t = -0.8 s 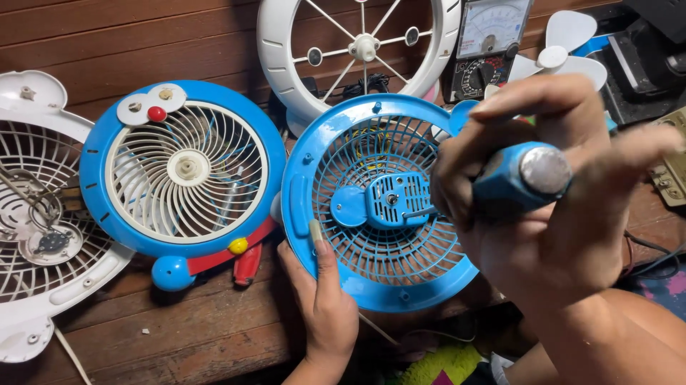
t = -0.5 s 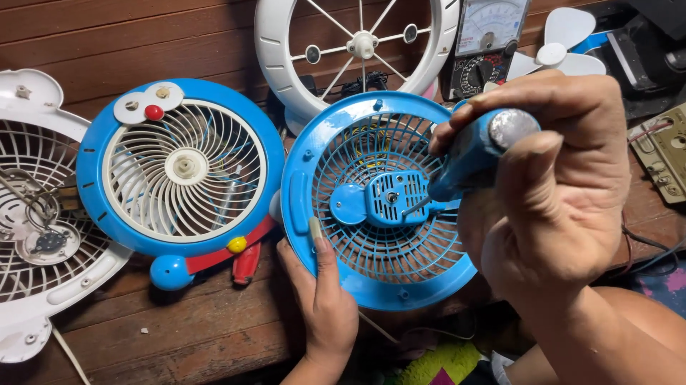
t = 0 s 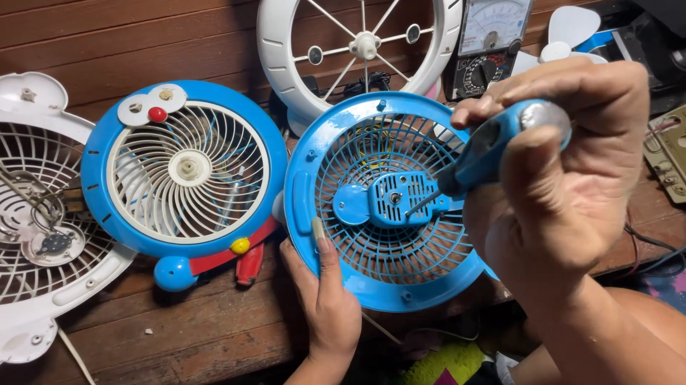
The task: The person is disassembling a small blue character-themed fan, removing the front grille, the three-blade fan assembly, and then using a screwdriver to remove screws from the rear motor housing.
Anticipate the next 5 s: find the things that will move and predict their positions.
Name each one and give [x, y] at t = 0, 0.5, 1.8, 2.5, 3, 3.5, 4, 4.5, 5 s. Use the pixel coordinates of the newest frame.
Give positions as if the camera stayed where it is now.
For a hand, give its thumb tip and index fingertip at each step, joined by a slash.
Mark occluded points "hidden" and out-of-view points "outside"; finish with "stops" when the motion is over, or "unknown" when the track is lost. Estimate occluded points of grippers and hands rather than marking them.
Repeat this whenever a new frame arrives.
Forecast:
blue-handled screwdriver: [474, 166] [479, 164] [492, 160] [496, 163] [497, 171] [497, 156] [489, 152] stops
right hand: [540, 141]/[532, 97] [558, 132]/[533, 98] [634, 79]/[475, 56] [625, 126]/[552, 66] [626, 178]/[556, 55] [658, 71]/[530, 32] [616, 80]/[509, 6] [648, 81]/[488, 26] [633, 83]/[491, 40]

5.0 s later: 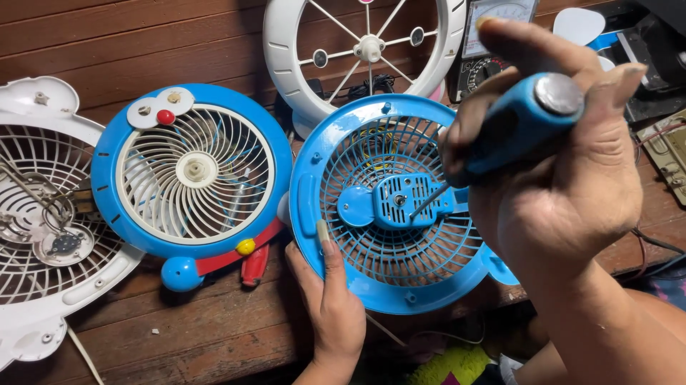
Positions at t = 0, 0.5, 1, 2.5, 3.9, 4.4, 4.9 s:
blue-handled screwdriver: [491, 152] [471, 160] [479, 162] [480, 159] outside [676, 140] [581, 164]
left hand: [322, 245]/[312, 222] [321, 244]/[311, 222] [322, 243]/[314, 221] [323, 249]/[310, 224] [313, 239]/[296, 214] [311, 239]/[291, 212] [315, 232]/[302, 208]
right hand: [630, 83]/[491, 42] [583, 106]/[467, 81] [551, 136]/[500, 86] [590, 146]/[539, 50] outside outside [590, 187]/[614, 174]

